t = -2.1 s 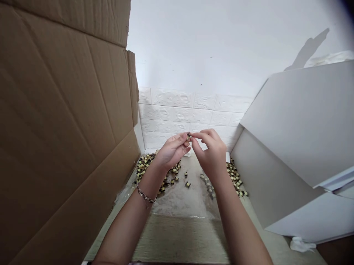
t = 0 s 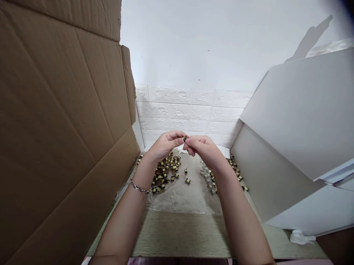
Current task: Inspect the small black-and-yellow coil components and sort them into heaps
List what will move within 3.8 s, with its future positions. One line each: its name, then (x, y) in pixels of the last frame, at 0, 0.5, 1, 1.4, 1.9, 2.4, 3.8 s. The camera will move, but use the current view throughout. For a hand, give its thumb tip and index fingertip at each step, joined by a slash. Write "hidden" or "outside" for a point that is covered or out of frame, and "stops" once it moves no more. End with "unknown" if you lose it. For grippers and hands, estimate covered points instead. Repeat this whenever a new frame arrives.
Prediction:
small black-and-yellow coil component: (185, 138) (188, 137) (194, 138) (198, 139) (197, 137) (192, 135) (190, 129)
left hand: (185, 140)/(187, 138) (187, 137)/(190, 136) (192, 134)/(198, 139) (194, 132)/(201, 147) (192, 132)/(204, 142) (188, 130)/(196, 134) (189, 129)/(181, 118)
right hand: (185, 140)/(184, 150) (190, 139)/(190, 148) (197, 136)/(198, 148) (202, 136)/(203, 151) (201, 136)/(201, 152) (195, 144)/(206, 153) (197, 128)/(196, 130)

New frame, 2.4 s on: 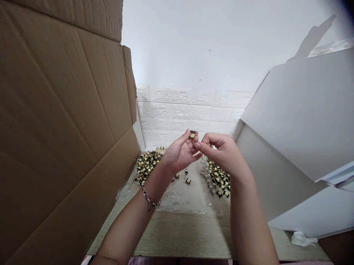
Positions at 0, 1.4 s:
left hand: (189, 130)/(197, 134) (190, 129)/(182, 118)
right hand: (196, 144)/(207, 153) (198, 128)/(197, 130)

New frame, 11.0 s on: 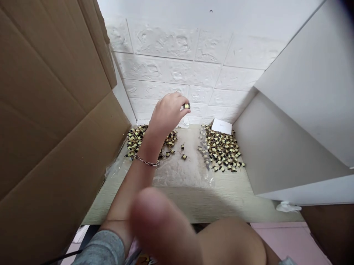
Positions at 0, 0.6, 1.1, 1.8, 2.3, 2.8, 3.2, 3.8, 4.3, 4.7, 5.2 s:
small black-and-yellow coil component: (187, 106) (192, 110) (184, 106) (191, 107) (197, 109) (197, 112) (195, 112) (194, 109) stops
left hand: (190, 110)/(189, 107) (195, 114)/(195, 109) (188, 112)/(186, 106) (196, 113)/(196, 106) (201, 114)/(204, 107) (201, 117)/(207, 110) (199, 117)/(202, 111) (198, 115)/(200, 109) (198, 114)/(197, 107) (199, 112)/(197, 105) (201, 113)/(199, 107)

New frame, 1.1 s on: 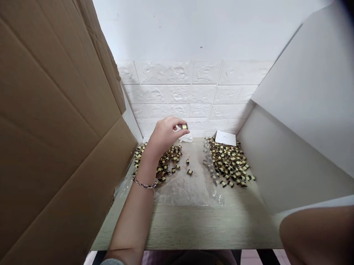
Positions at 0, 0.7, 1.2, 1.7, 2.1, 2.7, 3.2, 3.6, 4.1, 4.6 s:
small black-and-yellow coil component: (185, 127) (191, 129) (195, 130) (196, 133) (195, 133) (193, 130) (193, 130) (193, 128) (195, 129) (195, 126)
left hand: (188, 132)/(187, 126) (195, 134)/(195, 127) (200, 135)/(202, 128) (200, 137)/(205, 130) (198, 137)/(201, 131) (197, 135)/(199, 129) (197, 134)/(196, 128) (198, 133)/(196, 126) (200, 134)/(198, 128) (202, 131)/(198, 123)

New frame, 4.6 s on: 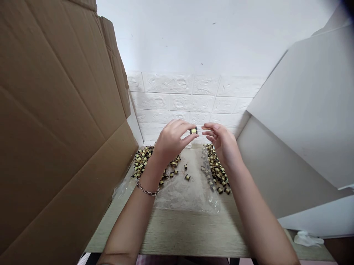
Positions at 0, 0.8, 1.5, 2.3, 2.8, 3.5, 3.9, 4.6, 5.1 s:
small black-and-yellow coil component: (194, 131) (197, 133) (200, 133) (202, 135) (199, 137) hidden hidden (200, 135) (200, 135)
left hand: (199, 136)/(196, 129) (202, 136)/(200, 130) (206, 137)/(203, 131) (206, 139)/(204, 134) (202, 141)/(199, 137) (193, 142)/(187, 144) (188, 139)/(186, 142) (201, 132)/(204, 136) (203, 134)/(206, 137)
right hand: (213, 125)/(205, 125) (204, 131)/(201, 132) (207, 129)/(206, 133) (209, 129)/(209, 135) (205, 131)/(205, 137) (192, 140)/(192, 143) (189, 143)/(188, 146) (205, 134)/(203, 134) (206, 135)/(202, 134)

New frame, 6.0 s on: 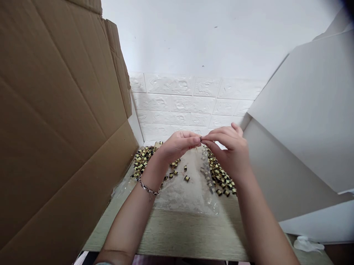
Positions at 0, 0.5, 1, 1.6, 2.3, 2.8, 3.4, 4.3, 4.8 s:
left hand: (202, 140)/(204, 144) (206, 139)/(201, 133) (203, 136)/(202, 132) (202, 135)/(200, 131) (203, 134)/(200, 130) (202, 135)/(201, 130) (201, 135)/(201, 130) (199, 135)/(199, 130) (198, 135)/(198, 130)
right hand: (204, 140)/(202, 142) (214, 131)/(209, 134) (211, 130)/(205, 144) (211, 140)/(218, 146) (205, 144)/(208, 143) (199, 144)/(208, 147) (201, 143)/(207, 147) (200, 136)/(197, 149) (198, 136)/(197, 149)

